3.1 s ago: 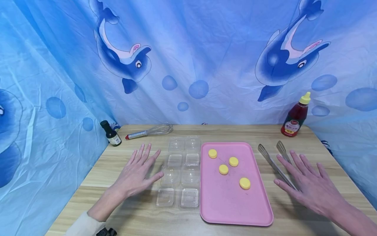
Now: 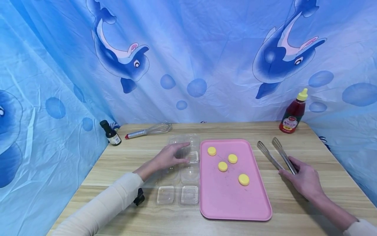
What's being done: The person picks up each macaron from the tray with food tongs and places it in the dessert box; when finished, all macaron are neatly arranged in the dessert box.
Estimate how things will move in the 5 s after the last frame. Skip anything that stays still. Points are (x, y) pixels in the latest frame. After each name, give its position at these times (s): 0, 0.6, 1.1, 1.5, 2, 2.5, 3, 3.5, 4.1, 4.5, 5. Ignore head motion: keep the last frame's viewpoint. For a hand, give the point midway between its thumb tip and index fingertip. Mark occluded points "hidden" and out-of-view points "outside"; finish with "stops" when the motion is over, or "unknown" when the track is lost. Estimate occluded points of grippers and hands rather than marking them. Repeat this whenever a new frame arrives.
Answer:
metal food tongs: (283, 165) (278, 156) (264, 154) (250, 155) (238, 157) (233, 158) (233, 158) (233, 157) (220, 154) (213, 156) (213, 157)
yellow macaron: (212, 151) (212, 151) (212, 151) (212, 151) (212, 151) (212, 151) (212, 151) (211, 148) (199, 147) (193, 151) (192, 152)
right hand: (284, 164) (280, 160) (265, 157) (250, 157) (237, 159) (232, 161) (231, 160) (232, 159) (218, 158) (212, 160) (212, 161)

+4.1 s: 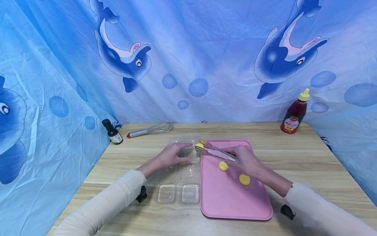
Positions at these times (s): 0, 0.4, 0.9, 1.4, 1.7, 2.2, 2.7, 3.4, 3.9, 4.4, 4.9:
metal food tongs: (221, 153) (214, 156) (214, 156) (214, 156) (214, 155) (212, 153) (212, 155) (216, 152) (233, 153) (251, 161) (256, 163)
yellow macaron: (200, 147) (194, 150) (193, 152) (195, 154) stops
right hand: (219, 158) (213, 160) (213, 160) (213, 160) (213, 160) (207, 160) (209, 160) (216, 155) (232, 156) (249, 165) (254, 167)

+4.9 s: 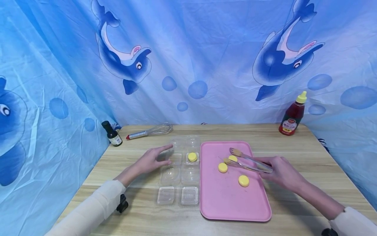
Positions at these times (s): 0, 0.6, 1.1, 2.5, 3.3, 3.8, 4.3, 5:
metal food tongs: (255, 165) (257, 168) (258, 168) (209, 152) (197, 154) (197, 155) (197, 155) (211, 154)
yellow macaron: (233, 159) (232, 160) (232, 160) (185, 151) (175, 155) stops
right hand: (253, 168) (256, 171) (256, 171) (205, 156) (194, 157) (194, 158) (193, 158) (208, 156)

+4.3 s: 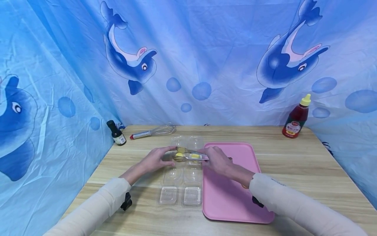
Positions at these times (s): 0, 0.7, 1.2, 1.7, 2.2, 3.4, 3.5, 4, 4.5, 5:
metal food tongs: (201, 155) (214, 154) (238, 157) (252, 167) (255, 174) (256, 176) (256, 175) (253, 172) (238, 181) (228, 190)
yellow macaron: (226, 169) (226, 169) (226, 169) (226, 169) (226, 169) (225, 169) (226, 168) (222, 165) (206, 176) (194, 189)
left hand: (172, 157) (173, 157) (174, 154) (182, 163) (186, 183) (187, 194) stops
right hand: (196, 158) (211, 157) (236, 161) (250, 170) (254, 179) (250, 179) (251, 179) (251, 177) (236, 185) (224, 193)

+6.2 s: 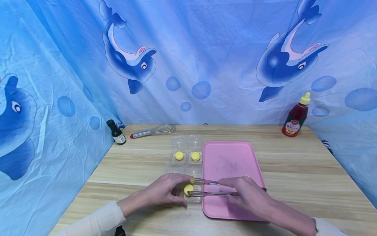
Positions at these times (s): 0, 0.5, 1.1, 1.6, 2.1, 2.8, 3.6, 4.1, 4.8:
metal food tongs: (224, 189) (218, 189) (221, 189) (230, 188) (245, 185) (274, 184) (279, 186) (281, 186) (276, 182)
left hand: (187, 192) (186, 190) (186, 190) (186, 191) (186, 191) (168, 185) (164, 192) stops
right hand: (219, 193) (214, 195) (219, 193) (226, 191) (243, 188) (270, 187) (276, 191) (278, 191) (274, 187)

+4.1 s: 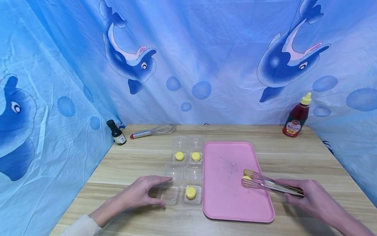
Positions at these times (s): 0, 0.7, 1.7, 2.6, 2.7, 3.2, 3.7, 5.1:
metal food tongs: (282, 187) (277, 183) (277, 185) (222, 177) (217, 179) (200, 186) (197, 186) (197, 185)
yellow macaron: (247, 181) (246, 181) (244, 179) (193, 178) (188, 181) (172, 190) stops
right hand: (278, 191) (275, 188) (273, 189) (217, 182) (211, 184) (196, 189) (192, 190) (191, 189)

